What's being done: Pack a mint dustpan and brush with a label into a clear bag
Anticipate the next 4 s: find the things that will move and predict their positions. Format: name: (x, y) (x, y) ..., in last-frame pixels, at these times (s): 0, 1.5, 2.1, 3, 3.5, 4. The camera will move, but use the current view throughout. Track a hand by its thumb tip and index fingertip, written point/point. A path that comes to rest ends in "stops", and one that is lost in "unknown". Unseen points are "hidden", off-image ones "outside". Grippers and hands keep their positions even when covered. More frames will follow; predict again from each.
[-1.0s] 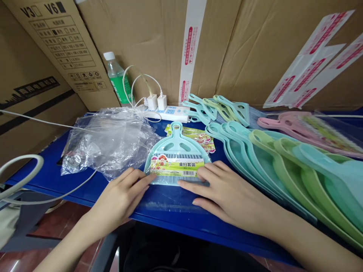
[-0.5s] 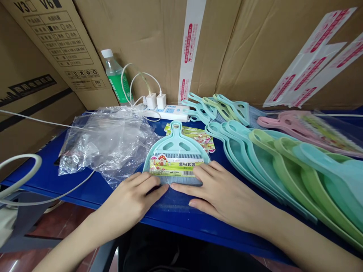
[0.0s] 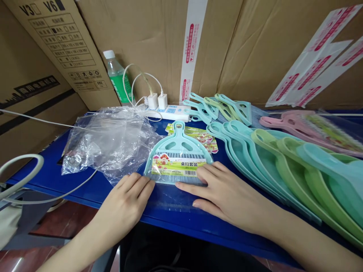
left hand: (146, 190)/(154, 185) (154, 172)/(153, 178) (155, 168)/(155, 173) (160, 161)/(158, 164) stops
right hand: (189, 200)/(175, 186) (205, 201)/(200, 192) (215, 172)/(206, 179) (208, 170)/(192, 163) (202, 173)/(186, 158) (203, 168)/(188, 156)

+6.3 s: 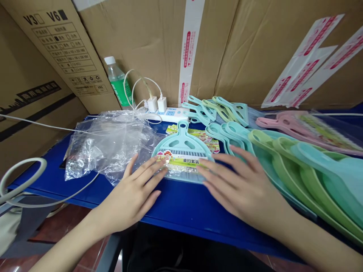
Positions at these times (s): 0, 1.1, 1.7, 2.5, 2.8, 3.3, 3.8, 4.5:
mint dustpan and brush set with label in clear bag: (183, 155) (183, 156) (183, 156) (183, 155) (183, 155) (184, 153) (188, 152) (193, 154)
left hand: (156, 188)/(170, 172) (156, 187)/(168, 170) (154, 175)/(162, 168) (154, 161)/(156, 152) (156, 162)/(155, 156) (159, 162)/(157, 149) (166, 169)/(171, 144) (171, 176)/(176, 157)
right hand: (207, 179)/(197, 174) (206, 180)/(197, 175) (212, 178)/(201, 175) (217, 172)/(207, 176) (216, 170)/(208, 176) (219, 171)/(209, 174) (223, 156)/(220, 130) (223, 154)/(207, 154)

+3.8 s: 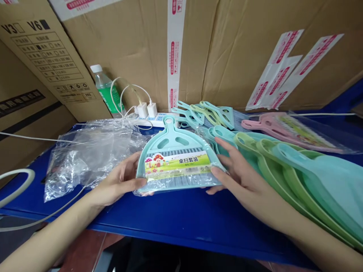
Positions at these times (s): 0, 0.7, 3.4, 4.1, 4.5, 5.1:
mint dustpan and brush set with label in clear bag: (176, 159) (180, 162) (284, 118) (282, 118) (280, 118) (278, 118)
left hand: (152, 180)/(159, 152) (157, 187)/(165, 165) (156, 186)/(167, 177) (159, 189)/(167, 184) (160, 193)/(166, 188) (161, 195)/(166, 194)
right hand: (208, 163)/(207, 136) (208, 161)/(195, 160) (262, 125)/(260, 118) (257, 128)/(258, 120) (255, 127)/(254, 119) (260, 122)/(262, 113)

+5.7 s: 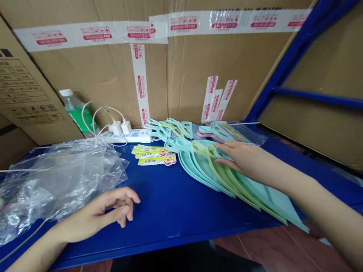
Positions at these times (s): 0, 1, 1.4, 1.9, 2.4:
empty mint dustpan: (267, 189) (177, 183) (169, 190) (163, 201) (162, 199)
left hand: (132, 206)/(139, 206) (122, 188)/(136, 181) (120, 207)/(138, 192) (118, 204)/(136, 190) (132, 210)/(136, 189)
right hand: (213, 157)/(213, 153) (122, 210)/(116, 200) (116, 230)/(121, 215) (132, 217)/(129, 190) (134, 216)/(134, 181)

